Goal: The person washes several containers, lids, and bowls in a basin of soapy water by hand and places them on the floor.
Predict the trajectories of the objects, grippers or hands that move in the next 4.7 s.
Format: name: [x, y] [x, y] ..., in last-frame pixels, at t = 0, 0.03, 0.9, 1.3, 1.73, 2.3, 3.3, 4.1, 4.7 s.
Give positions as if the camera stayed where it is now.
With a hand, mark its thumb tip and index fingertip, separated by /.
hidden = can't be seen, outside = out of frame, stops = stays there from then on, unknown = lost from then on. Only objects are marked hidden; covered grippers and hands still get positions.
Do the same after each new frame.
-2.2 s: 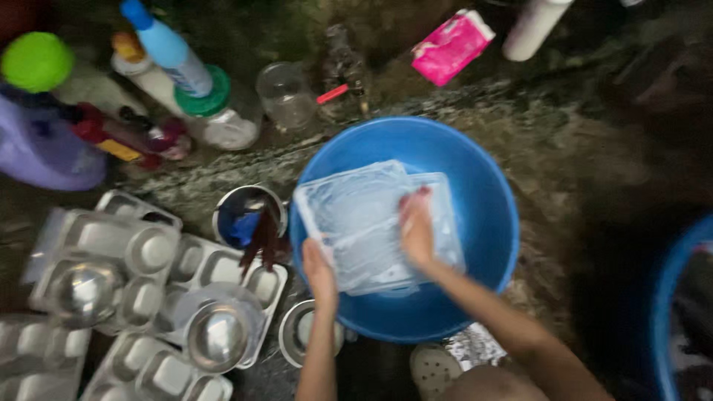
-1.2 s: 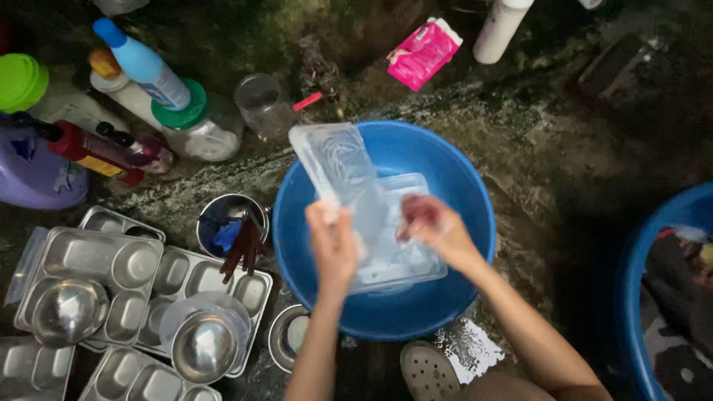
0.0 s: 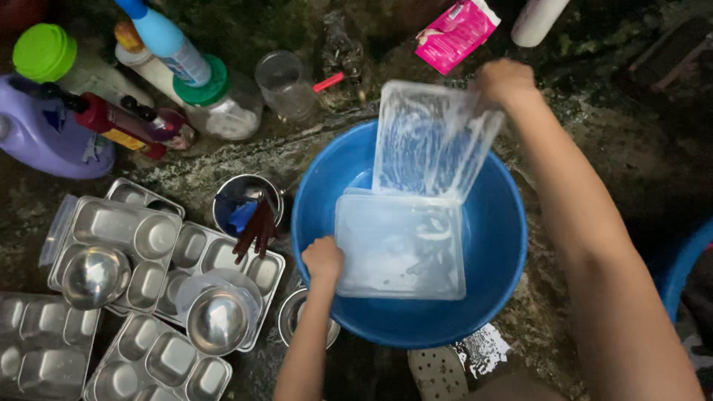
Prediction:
clear rectangular plastic lid: [431, 145] [429, 141] [382, 126] stops
clear rectangular plastic lid: [399, 246] [399, 245] [396, 236] [390, 229] [379, 225] [376, 234] [372, 228] [389, 232] [382, 226]
dark red scouring pad: [449, 159] [447, 160] [394, 185] [335, 205] [421, 202] [397, 213] [399, 239] [383, 181] [436, 204]
left hand: [331, 247]/[329, 249] [331, 247]/[329, 250] [342, 240]/[340, 225] [333, 234]/[333, 217] [332, 228]/[337, 227] [331, 233]/[323, 214] [325, 232]/[316, 215] [340, 234]/[333, 217] [341, 229]/[332, 223]
right hand: [480, 123]/[477, 104] [476, 119]/[474, 94] [391, 187]/[387, 186] [345, 209]/[342, 191] [412, 212]/[414, 202] [394, 219]/[397, 199] [399, 252]/[390, 246] [374, 185]/[372, 181] [421, 212]/[425, 206]

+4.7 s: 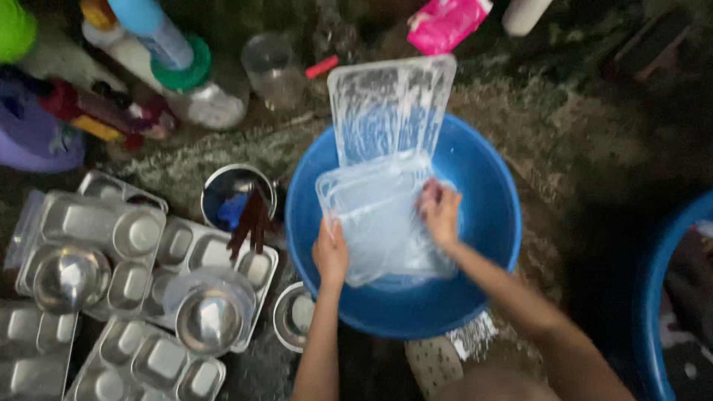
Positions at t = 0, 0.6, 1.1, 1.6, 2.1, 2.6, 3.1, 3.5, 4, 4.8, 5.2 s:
clear rectangular plastic lid: [379, 218] [383, 220] [396, 226] [399, 200] [366, 216] [373, 228] [378, 231] [371, 217] [360, 218] [355, 220] [336, 213]
dark red scouring pad: [430, 195] [431, 195] [399, 227] [498, 181] [404, 187] [346, 190] [413, 178] [314, 221] [367, 215] [334, 258] [396, 204]
left hand: [336, 222]/[326, 216] [338, 222]/[334, 219] [363, 224]/[384, 216] [319, 212]/[329, 217] [313, 231]/[316, 220] [318, 230]/[319, 215] [323, 226]/[323, 215] [315, 231]/[316, 214] [308, 219]/[311, 209] [303, 215]/[309, 208] [281, 209]/[293, 203]
right hand: [416, 204]/[419, 197] [422, 199]/[425, 186] [384, 250]/[385, 210] [477, 182]/[479, 178] [321, 252]/[319, 234] [346, 196]/[351, 175] [407, 183]/[410, 172] [331, 245]/[324, 230] [363, 233]/[358, 221] [340, 292]/[332, 277] [391, 224]/[389, 199]

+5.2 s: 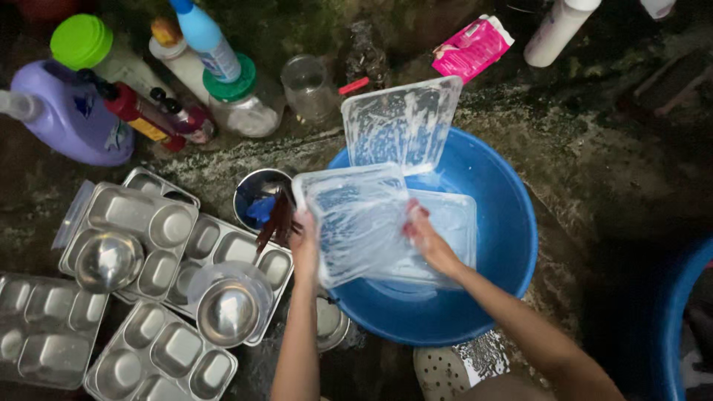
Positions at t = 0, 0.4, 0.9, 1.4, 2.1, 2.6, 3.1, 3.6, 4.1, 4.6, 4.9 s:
clear rectangular plastic lid: [354, 223] [387, 224] [413, 221] [427, 225] [410, 167] [440, 117] [393, 124] stops
clear rectangular plastic lid: [435, 237] [435, 237] [435, 237] [435, 237] [435, 237] [433, 229] [427, 235] [413, 230] [407, 225] [402, 224] [408, 233]
dark red scouring pad: [413, 218] [335, 183] [440, 191] [410, 154] [469, 173] [476, 213] [470, 204] [356, 208] [367, 191] [442, 219] [365, 214]
left hand: [304, 215]/[314, 211] [329, 231]/[334, 216] [382, 260]/[353, 205] [383, 263]/[369, 219] [351, 207]/[347, 184] [357, 133]/[378, 99] [358, 255]/[354, 255] [362, 246]/[350, 231] [362, 243]/[348, 219] [353, 229]/[348, 217] [359, 238]/[356, 226]
right hand: [407, 237]/[407, 213] [338, 213]/[334, 194] [447, 197]/[445, 201] [419, 153]/[412, 141] [467, 184]/[465, 161] [472, 219]/[475, 216] [459, 206]/[472, 206] [370, 222]/[366, 204] [378, 197]/[375, 196] [429, 229]/[421, 235] [375, 225]/[372, 216]

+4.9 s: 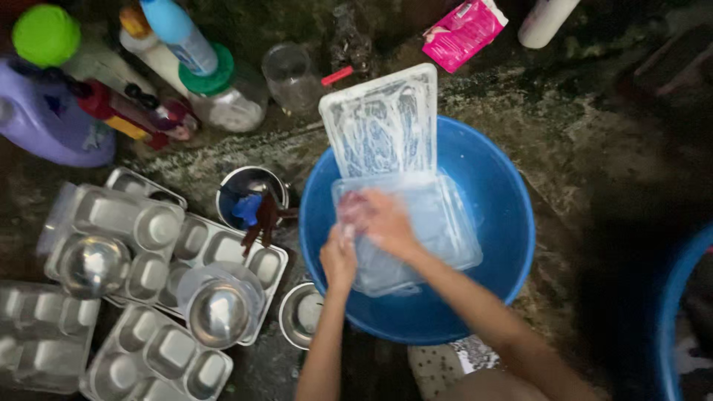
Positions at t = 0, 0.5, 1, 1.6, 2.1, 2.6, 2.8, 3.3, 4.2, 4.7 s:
clear rectangular plastic lid: [396, 233] [395, 235] [386, 226] [383, 220] [371, 204] [375, 214] [372, 204] [384, 209] [371, 222] [382, 207]
dark red scouring pad: [352, 207] [341, 195] [437, 227] [393, 228] [354, 229] [429, 191] [370, 236] [327, 206] [428, 198] [389, 223]
left hand: [347, 232]/[343, 220] [344, 235]/[341, 220] [337, 227]/[336, 218] [325, 220]/[338, 211] [329, 218]/[334, 208] [331, 223]/[340, 216] [329, 223]/[335, 214] [315, 217]/[334, 202] [327, 220]/[335, 216] [339, 223]/[371, 218]
right hand: [363, 218]/[360, 209] [349, 214]/[344, 192] [425, 230]/[426, 220] [346, 253]/[334, 227] [377, 233]/[369, 222] [423, 202]/[427, 186] [380, 241]/[371, 236] [334, 220]/[329, 199] [427, 219]/[427, 194] [379, 250]/[389, 212]

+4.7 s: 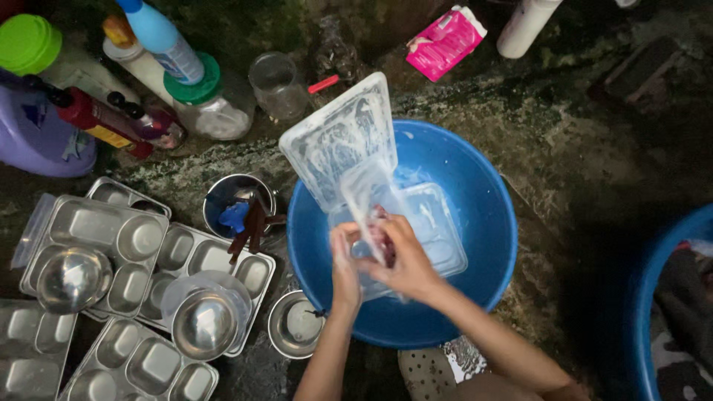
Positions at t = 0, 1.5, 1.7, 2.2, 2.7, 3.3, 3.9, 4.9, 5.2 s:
clear rectangular plastic lid: [372, 214] [363, 235] [371, 245] [366, 239] [365, 244] [370, 246] [392, 149] [376, 144] [376, 144]
clear rectangular plastic lid: [426, 234] [426, 234] [426, 234] [426, 234] [426, 234] [426, 234] [405, 245] [438, 261] [415, 261]
dark red scouring pad: [380, 232] [349, 214] [308, 217] [379, 253] [325, 201] [357, 248] [459, 218] [508, 255] [476, 220]
left hand: [331, 232]/[362, 227] [310, 242]/[316, 237] [317, 242]/[317, 229] [317, 231]/[315, 222] [311, 238]/[310, 226] [323, 231]/[327, 226] [387, 150]/[386, 123] [361, 230]/[371, 219] [338, 239]/[334, 232]
right hand: [370, 258]/[379, 221] [356, 224]/[348, 213] [311, 234]/[305, 217] [380, 257]/[374, 255] [333, 223]/[325, 206] [352, 267]/[355, 244] [448, 214]/[458, 216] [489, 242]/[480, 231] [463, 222]/[469, 207]

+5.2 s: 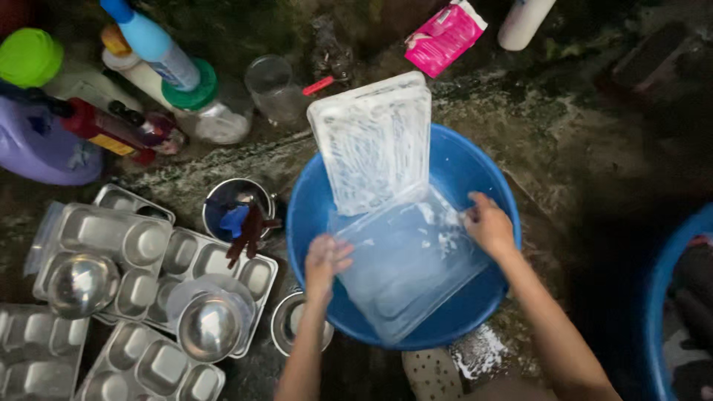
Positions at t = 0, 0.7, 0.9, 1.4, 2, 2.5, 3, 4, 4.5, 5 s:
clear rectangular plastic lid: [408, 262] [379, 264] [376, 264] [369, 255] [363, 253] [370, 255] [374, 249] [369, 257] [368, 249] [401, 245]
dark red scouring pad: [472, 214] [358, 212] [405, 214] [388, 293] [387, 236] [372, 266] [338, 281] [384, 198] [389, 274] [415, 257]
left hand: [332, 240]/[329, 233] [325, 247]/[323, 237] [325, 244]/[327, 236] [313, 239]/[313, 223] [308, 240]/[304, 226] [309, 237]/[307, 224] [308, 239]/[310, 226] [320, 239]/[316, 235] [306, 240]/[309, 240] [391, 241]/[384, 233]
right hand: [459, 217]/[465, 201] [362, 223]/[354, 216] [396, 216]/[390, 204] [396, 297]/[381, 296] [389, 234]/[385, 236] [389, 279]/[373, 267] [344, 286]/[343, 278] [396, 216]/[385, 199] [392, 286]/[388, 271] [395, 266]/[403, 236]

